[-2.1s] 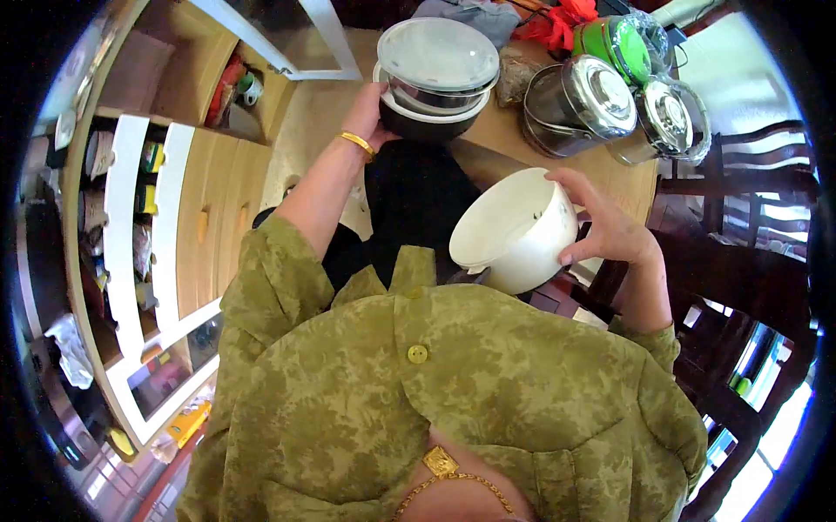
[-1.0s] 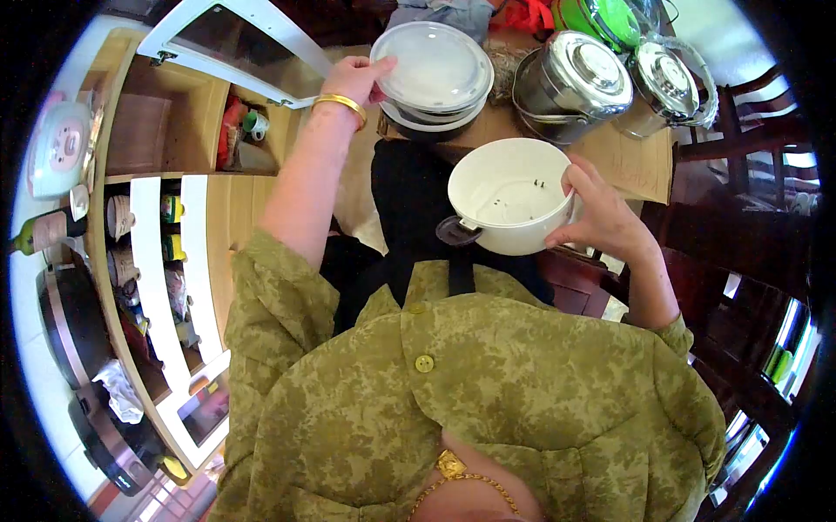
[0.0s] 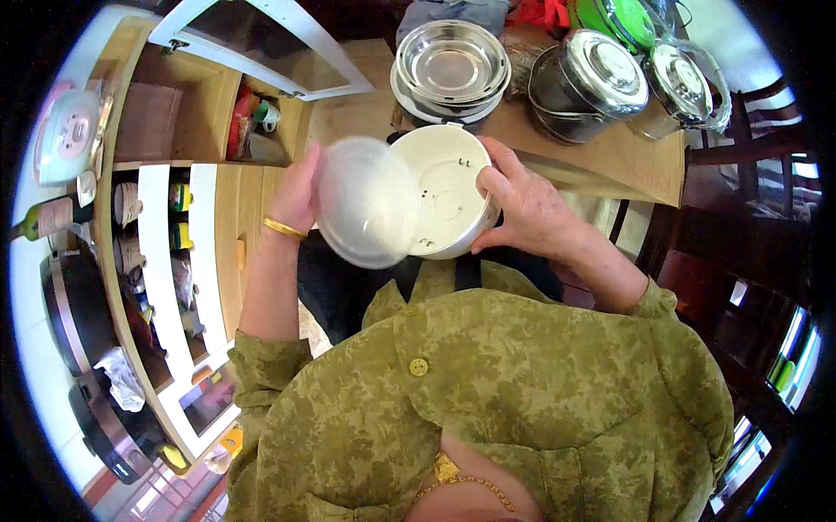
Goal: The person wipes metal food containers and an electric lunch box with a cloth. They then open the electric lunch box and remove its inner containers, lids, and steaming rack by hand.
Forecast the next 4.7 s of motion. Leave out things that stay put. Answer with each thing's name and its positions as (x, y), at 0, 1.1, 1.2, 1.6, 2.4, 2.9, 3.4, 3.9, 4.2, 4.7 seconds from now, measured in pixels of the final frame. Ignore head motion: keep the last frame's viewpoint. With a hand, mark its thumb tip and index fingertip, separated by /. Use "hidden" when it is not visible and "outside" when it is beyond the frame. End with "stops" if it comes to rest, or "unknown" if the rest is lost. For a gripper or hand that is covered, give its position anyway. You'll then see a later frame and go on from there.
white lunch box cover with grey handle: (447, 191) (443, 204) (441, 203) (439, 202) (438, 201) (438, 201) (437, 202) (442, 139) (437, 145) (437, 145)
translucent plastic lid: (367, 202) (450, 55) (449, 57) (448, 62) (431, 53) (440, 74) (352, 55) (437, 199) (447, 201) (452, 207)
shallow steel bowl: (451, 60) (451, 60) (451, 60) (452, 66) (436, 57) (443, 75) (355, 58) (434, 197) (440, 198) (445, 199)
left hand: (317, 137)/(347, 142) (446, 99)/(471, 81) (447, 109)/(469, 87) (418, 59)/(393, 43) (402, 57)/(399, 56) (407, 52)/(404, 44) (317, 50)/(318, 42) (396, 181)/(395, 161) (408, 185)/(407, 164) (412, 189)/(404, 163)
right hand: (481, 243)/(492, 186) (490, 258)/(511, 211) (489, 257)/(509, 210) (486, 254)/(505, 205) (485, 252)/(502, 201) (487, 250)/(503, 199) (484, 252)/(501, 203) (508, 232)/(486, 191) (519, 163)/(510, 158) (463, 88)/(423, 56)

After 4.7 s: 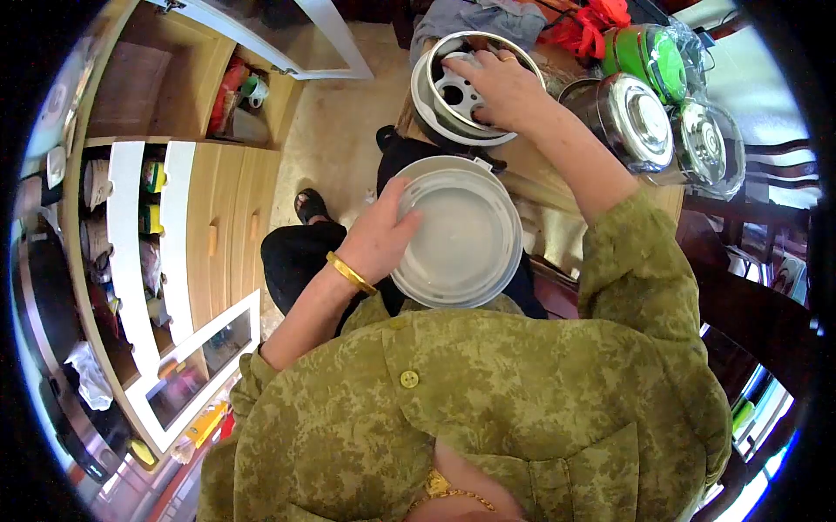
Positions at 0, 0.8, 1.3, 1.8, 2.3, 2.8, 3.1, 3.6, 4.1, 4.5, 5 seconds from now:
white lunch box cover with grey handle: (444, 164) (444, 164) (444, 164) (444, 164) (444, 164) (444, 164) (444, 164) (444, 164) (444, 164) (445, 162) (408, 293)
white steaming rack with holes: (461, 89) (504, 53) (496, 61) (461, 88) (484, 82) (517, 32) (521, 13) (482, 75) (476, 82) (473, 97) (473, 97)
deep steel bowl: (483, 84) (483, 84) (483, 84) (483, 84) (494, 77) (523, 36) (527, 23) (504, 65) (499, 67) (489, 71) (489, 71)
right hand: (484, 105)/(450, 62) (509, 62)/(501, 21) (505, 71)/(481, 30) (482, 98)/(461, 68) (530, 82)/(529, 62) (563, 50)/(562, 33) (568, 39)/(564, 22) (530, 79)/(527, 59) (528, 92)/(527, 80) (514, 211)/(510, 191) (509, 230)/(512, 204)

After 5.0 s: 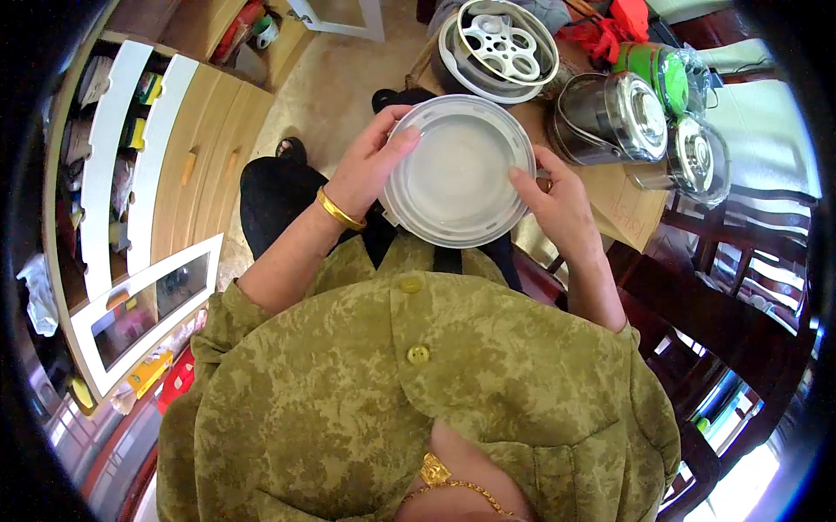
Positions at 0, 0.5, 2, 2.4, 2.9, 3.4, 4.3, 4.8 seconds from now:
white lunch box cover with grey handle: (396, 219) (395, 212) hidden (429, 156) (429, 156) (427, 155) (559, 40) (538, 22)
translucent plastic lid: (458, 170) (467, 168) (522, 39) (530, 41) (537, 31) (522, 38) hidden hidden
shallow steel bowl: (458, 170) (467, 168) (517, 43) (522, 45) (520, 40) (518, 42) hidden hidden
right hand: (510, 174)/(513, 154) (512, 161)/(514, 140) (550, 41)/(565, 31) (554, 40)/(562, 36) (556, 37)/(557, 39) (554, 35)/(560, 40) (662, 90)/(594, 51) (595, 25)/(584, 34)

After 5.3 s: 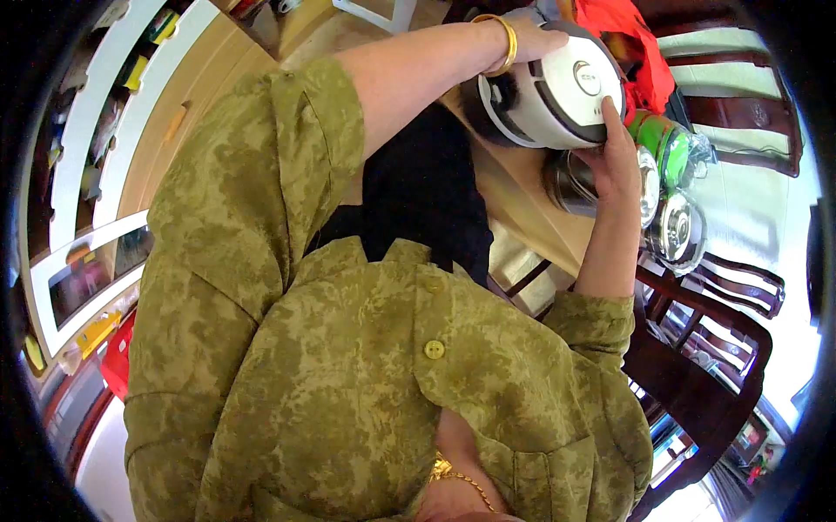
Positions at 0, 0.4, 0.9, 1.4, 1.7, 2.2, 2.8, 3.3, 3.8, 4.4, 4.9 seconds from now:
white lunch box cover with grey handle: (558, 86) (538, 92) (539, 91) (510, 95) (494, 88) (501, 94) (491, 91) (496, 96) (493, 96) (504, 99) (501, 94)
dark lunch box base with white interior: (481, 114) (481, 114) (477, 114) hidden hidden hidden hidden hidden hidden hidden (435, 116)
left hand: (572, 40)/(553, 43) (551, 51)/(527, 51) (550, 47)/(532, 63) (514, 32)/(500, 51) (504, 24)/(487, 43) (531, 39)/(511, 42) (530, 44)/(509, 33) (549, 78)/(523, 40) (546, 76)/(516, 36) (540, 72)/(515, 39) (464, 18)/(472, 33)
right hand: (605, 98)/(591, 102) (582, 104)/(572, 108) (582, 102)/(564, 102) (545, 127)/(543, 126) (500, 159)/(522, 147) (565, 140)/(546, 129) (548, 136)/(542, 126) (545, 135)/(536, 122) (529, 137)/(523, 125) (551, 142)/(549, 126) (550, 85)/(563, 80)

